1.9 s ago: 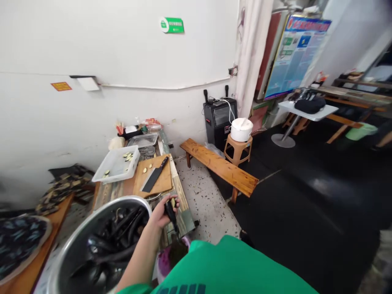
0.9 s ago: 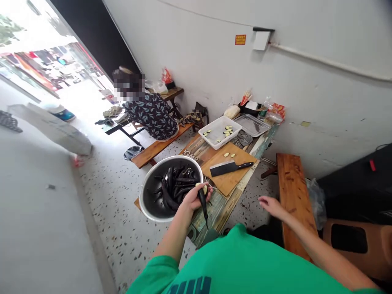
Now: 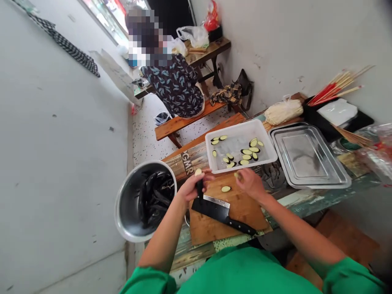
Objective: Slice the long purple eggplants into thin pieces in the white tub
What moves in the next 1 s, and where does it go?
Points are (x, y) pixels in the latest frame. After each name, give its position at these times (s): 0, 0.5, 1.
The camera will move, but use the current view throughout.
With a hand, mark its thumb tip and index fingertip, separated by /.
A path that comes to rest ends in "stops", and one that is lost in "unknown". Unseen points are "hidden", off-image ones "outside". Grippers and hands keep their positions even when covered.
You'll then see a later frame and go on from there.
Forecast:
partly cut purple eggplant: (200, 186) (189, 238) (193, 233)
left hand: (206, 173)/(211, 170) (196, 230)/(194, 215) (197, 227)/(197, 218)
right hand: (237, 179)/(236, 175) (226, 191)/(221, 189) (232, 227)/(225, 212)

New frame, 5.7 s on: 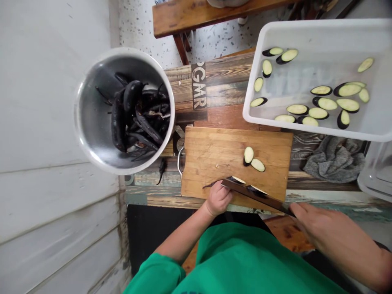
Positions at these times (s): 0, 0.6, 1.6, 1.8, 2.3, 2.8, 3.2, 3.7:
black-handled cleaver: (260, 197) (243, 181) (245, 191) (238, 174) (250, 196) (247, 196) (251, 172) (280, 197)
partly cut purple eggplant: (222, 183) (222, 182) (221, 182) (221, 182) (218, 185) (219, 185) (218, 180) (186, 166)
right hand: (311, 222)/(298, 223) (264, 197)/(270, 203) (276, 202)/(272, 208) (252, 193)/(260, 198) (286, 209)/(281, 216) (275, 205)/(272, 211) (262, 194)/(267, 194) (308, 209)/(306, 194)

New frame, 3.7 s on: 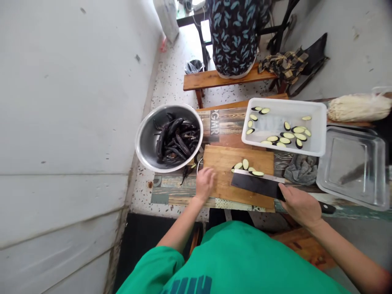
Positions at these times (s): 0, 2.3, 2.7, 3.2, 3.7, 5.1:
black-handled cleaver: (266, 188) (279, 177) (274, 179) (264, 182) (267, 182) (259, 183)
partly cut purple eggplant: (203, 171) hidden hidden (190, 169) stops
long thin purple eggplant: hidden hidden (185, 140) (235, 178) stops
left hand: (214, 174)/(214, 168) (188, 144)/(191, 146) (188, 140)/(197, 135) (246, 179)/(250, 175) (249, 180)/(247, 178) (249, 183)/(252, 184)
right hand: (282, 193)/(281, 185) (279, 191)/(282, 205) (275, 196)/(278, 208) (275, 198)/(275, 203) (279, 196)/(277, 195) (281, 193)/(279, 195)

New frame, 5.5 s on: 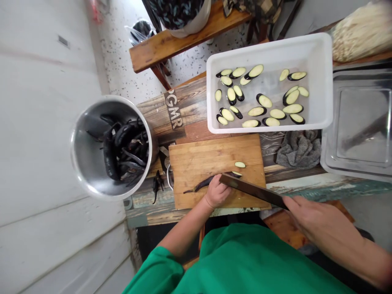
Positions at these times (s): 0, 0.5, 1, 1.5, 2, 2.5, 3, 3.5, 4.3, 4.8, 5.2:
black-handled cleaver: (258, 193) (232, 176) (256, 191) (241, 179) (233, 179) (248, 189) (229, 170) (242, 189) (223, 168) (231, 188) (219, 170)
long thin purple eggplant: (210, 180) (209, 180) (207, 181) (207, 181) (205, 182) (203, 182) (203, 183) (199, 186) stops
left hand: (231, 187)/(231, 188) (233, 186)/(237, 184) (228, 186)/(230, 184) (227, 185)/(230, 185) (226, 186)/(230, 185) (221, 188)/(224, 187) (222, 187)/(225, 184) (216, 189)/(219, 188) (215, 187)/(217, 185) (212, 191)/(216, 189) (209, 191)/(212, 184)
right hand: (298, 208)/(290, 210) (257, 183)/(261, 188) (299, 207)/(294, 212) (262, 189)/(267, 193) (255, 188)/(259, 192) (283, 201)/(283, 208) (244, 184)/(253, 188) (271, 200)/(273, 207) (235, 179)/(245, 182) (253, 199)/(258, 203) (230, 183)/(238, 187)

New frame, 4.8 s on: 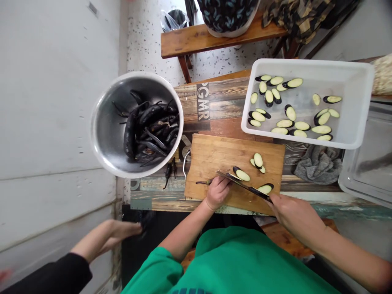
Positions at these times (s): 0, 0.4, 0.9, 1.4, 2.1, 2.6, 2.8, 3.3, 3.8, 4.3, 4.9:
black-handled cleaver: (249, 189) (239, 169) (248, 180) (253, 191) (238, 168) (247, 188) (230, 176) (254, 165) (248, 172) (249, 180) (266, 204)
long thin purple eggplant: (214, 180) (218, 180) (224, 179) (220, 180) (222, 179) (219, 180) (220, 179) (222, 177) (201, 178) (189, 172) (179, 167)
left hand: (231, 188)/(234, 186) (228, 187)/(233, 180) (237, 187)/(244, 182) (233, 189)/(237, 188) (234, 187)/(238, 184) (231, 190)/(236, 188) (232, 189)/(237, 187) (219, 184)/(221, 179) (196, 186)/(198, 182) (189, 177)/(187, 173) (256, 185)/(258, 178)
right hand: (272, 202)/(276, 207) (251, 183)/(255, 188) (264, 197)/(271, 203) (273, 210)/(277, 215) (250, 184)/(255, 189) (262, 203)/(269, 208) (244, 188)/(250, 191) (268, 187)/(271, 187) (262, 194)/(265, 195) (263, 199)/(268, 198) (283, 208)/(273, 197)

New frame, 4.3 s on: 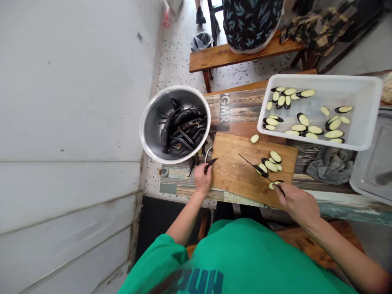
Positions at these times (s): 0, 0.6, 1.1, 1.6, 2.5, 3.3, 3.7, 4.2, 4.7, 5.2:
black-handled cleaver: (262, 173) (276, 191) (305, 207) (287, 187) (374, 119) (267, 178) (265, 191) (268, 193) (269, 189) (267, 177)
long thin purple eggplant: (209, 165) (201, 160) (201, 160) (201, 160) (201, 160) (227, 169) (243, 175) (243, 175) (243, 174) (236, 176)
batch of eggplant slices: (270, 165) (270, 165) (270, 165) (278, 167) (302, 114) stops
left hand: (211, 166)/(209, 164) (268, 175)/(270, 170) (262, 144)/(262, 144) (287, 184)/(286, 164) (277, 136)/(282, 128) (224, 174)/(227, 170) (244, 179)/(245, 179) (242, 179)/(244, 181) (243, 179)/(245, 181) (237, 178)/(239, 175)
right hand: (274, 188)/(278, 190) (290, 195)/(283, 187) (303, 218)/(300, 233) (281, 196)/(278, 207) (354, 150)/(345, 161) (278, 199)/(278, 202) (284, 209)/(286, 211) (290, 210)/(292, 212) (289, 201)/(293, 206) (282, 194)/(285, 198)

